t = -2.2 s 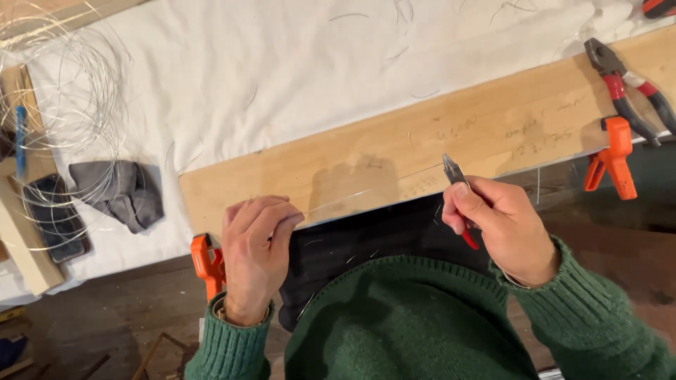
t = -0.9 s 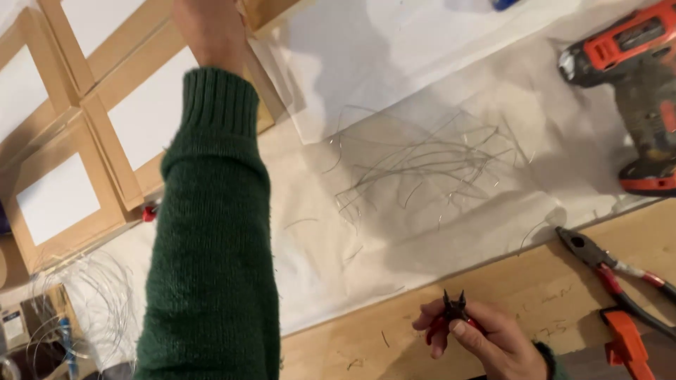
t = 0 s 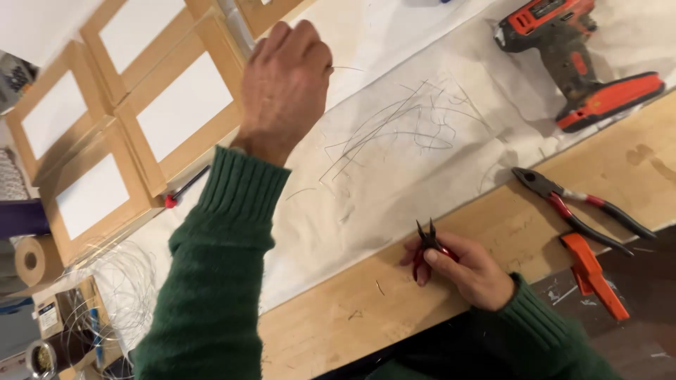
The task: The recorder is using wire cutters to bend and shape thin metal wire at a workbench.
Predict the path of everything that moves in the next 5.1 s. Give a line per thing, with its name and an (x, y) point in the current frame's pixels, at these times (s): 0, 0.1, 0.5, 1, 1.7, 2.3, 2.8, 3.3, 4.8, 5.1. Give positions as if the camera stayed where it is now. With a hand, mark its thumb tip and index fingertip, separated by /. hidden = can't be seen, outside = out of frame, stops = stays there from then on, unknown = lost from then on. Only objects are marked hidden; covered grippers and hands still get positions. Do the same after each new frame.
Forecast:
small red-handled wire cutters: (429, 244) (430, 242) (460, 245) outside outside outside outside outside outside outside
thin silver wire piece with bent ends: (334, 68) (316, 70) (333, 236) outside outside outside outside outside outside outside
left hand: (327, 62)/(321, 67) (314, 63)/(307, 69) (318, 280)/(311, 289) outside outside outside outside outside outside outside
right hand: (430, 254)/(409, 247) (432, 254)/(410, 246) (461, 248)/(442, 251) outside outside outside outside outside outside outside

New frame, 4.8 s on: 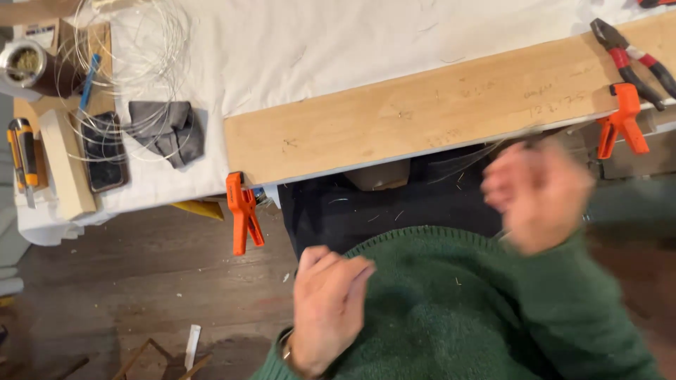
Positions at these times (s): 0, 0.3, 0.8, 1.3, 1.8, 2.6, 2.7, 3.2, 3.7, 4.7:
small red-handled wire cutters: (531, 151) (490, 203) (456, 244) (449, 238) (449, 233) (427, 248) (428, 254) (433, 252) (430, 248) (424, 245)
thin silver wire piece with bent ends: (470, 161) (428, 185) (417, 238) (390, 223) (371, 217) (340, 233) (339, 238) (354, 241) (349, 232) (353, 241)
left hand: (368, 270)/(368, 268) (305, 278)/(301, 271) (416, 237)/(431, 227) (428, 239)/(419, 235) (415, 237)/(413, 225) (390, 236)/(392, 223) (391, 241)/(395, 231) (390, 246)/(389, 237) (401, 256)/(394, 244) (388, 257)/(386, 240)
right hand: (517, 150)/(501, 169) (476, 207)/(468, 211) (455, 257)/(437, 260) (437, 244)/(428, 235) (442, 244)/(448, 230) (446, 244)/(420, 276) (448, 251)/(421, 278) (423, 257)/(432, 246) (427, 255)/(428, 257) (419, 249)/(423, 252)

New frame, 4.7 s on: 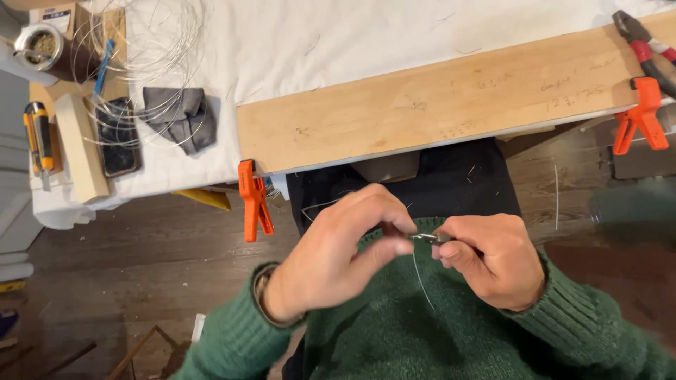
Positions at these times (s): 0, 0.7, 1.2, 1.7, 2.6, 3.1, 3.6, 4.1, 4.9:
thin silver wire piece with bent ends: (370, 232) (350, 214) (367, 228) (370, 212) (373, 220) (363, 221) (370, 215) (354, 216) (361, 227)
left hand: (408, 250)/(406, 233) (408, 223)/(409, 212) (396, 241)/(398, 233) (412, 223)/(399, 213) (408, 229)/(398, 211) (408, 226)/(401, 217) (411, 225)/(406, 204) (398, 232)/(408, 188) (410, 249)/(426, 205)
right hand: (438, 244)/(440, 247) (453, 239)/(432, 269) (434, 242)/(438, 246) (443, 234)/(434, 256) (444, 233)/(444, 252) (446, 236)/(435, 260) (446, 233)/(436, 259) (429, 250)/(416, 230) (424, 253)/(420, 225)

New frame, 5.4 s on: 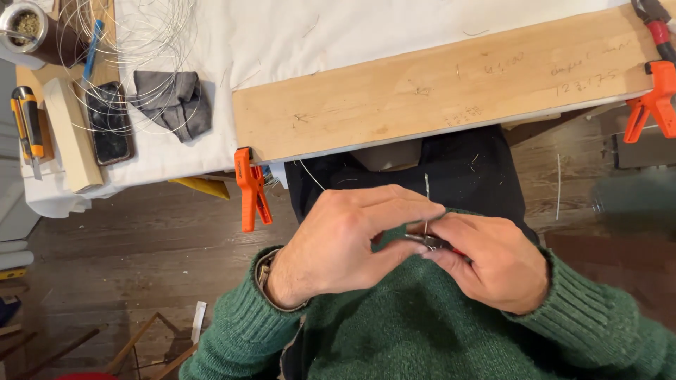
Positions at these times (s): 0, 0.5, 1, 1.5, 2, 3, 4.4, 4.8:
small red-handled wire cutters: (437, 244) (459, 201) (484, 186) (511, 171) (467, 188) (490, 174) (459, 225) (455, 233)
thin silver wire piece with bent ends: (364, 223) (348, 213) (374, 212) (369, 172) (392, 194) (420, 211) (394, 221) (399, 229)
left hand: (417, 247)/(436, 207) (411, 237)/(421, 201) (409, 224)/(414, 209) (391, 197)/(388, 188) (292, 178)/(298, 173) (445, 215)/(442, 204) (422, 222)/(417, 214) (423, 229)/(419, 205)
right hand: (422, 254)/(419, 226) (445, 216)/(438, 209) (460, 198)/(458, 206) (489, 184)/(481, 178) (474, 185)/(450, 193) (488, 184)/(466, 193) (439, 238)/(441, 224) (440, 238)/(448, 224)

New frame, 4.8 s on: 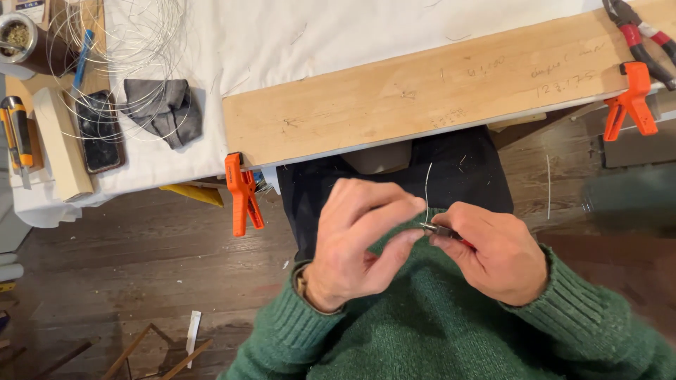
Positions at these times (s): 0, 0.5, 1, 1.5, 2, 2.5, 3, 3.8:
small red-handled wire cutters: (446, 232) (446, 234) (466, 219) (437, 190) (469, 227) (476, 224) (511, 207) (470, 224)
thin silver wire piece with bent ends: (391, 230) (397, 223) (409, 186) (405, 213) (397, 214) (411, 220) (443, 185) (410, 200)
left hand: (413, 229)/(407, 206) (406, 235)/(417, 212) (418, 232)/(403, 192) (399, 246)/(392, 249) (393, 249)/(381, 224) (391, 221)/(397, 212) (308, 197)/(293, 175) (444, 243)/(450, 217)
right hand: (432, 238)/(438, 224) (439, 243)/(441, 231) (444, 221)/(452, 217) (438, 196)/(447, 193) (452, 229)/(452, 235) (464, 232)/(460, 243) (503, 218)/(488, 227) (452, 228)/(454, 232)

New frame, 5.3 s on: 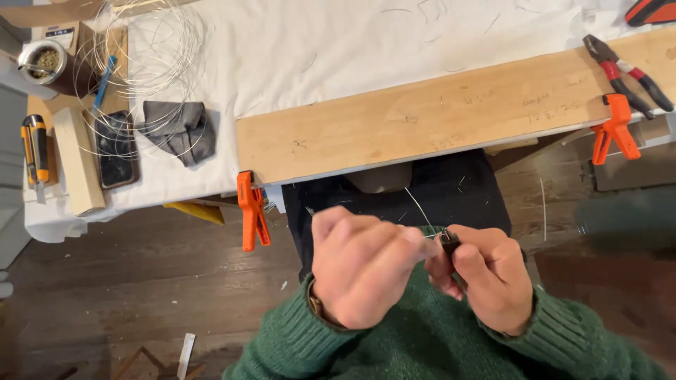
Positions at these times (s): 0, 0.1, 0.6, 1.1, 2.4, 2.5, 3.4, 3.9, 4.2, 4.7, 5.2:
small red-handled wire cutters: (451, 245) (446, 250) (450, 245) (437, 253) (439, 241) (437, 242) (440, 249) (438, 239) (440, 242) (445, 251) (436, 250)
thin silver wire piece with bent ends: (380, 236) (370, 239) (385, 237) (352, 248) (380, 234) (374, 237) (379, 239) (374, 231) (380, 231) (381, 238) (378, 230)
left hand: (415, 237)/(410, 229) (416, 251)/(417, 226) (413, 251)/(410, 214) (416, 252)/(408, 242) (420, 237)/(402, 226) (418, 230)/(405, 221) (413, 253)/(407, 243) (410, 236)/(407, 215) (420, 238)/(412, 217) (418, 253)/(417, 211) (420, 253)/(425, 208)
right hand: (461, 250)/(441, 273) (466, 252)/(437, 278) (445, 249)/(446, 257) (447, 255)/(433, 281) (443, 245)/(439, 264) (447, 243)/(437, 268) (432, 255)/(437, 254) (439, 245)/(434, 261) (442, 247)/(441, 256) (438, 260)/(439, 253) (426, 258)/(419, 248)

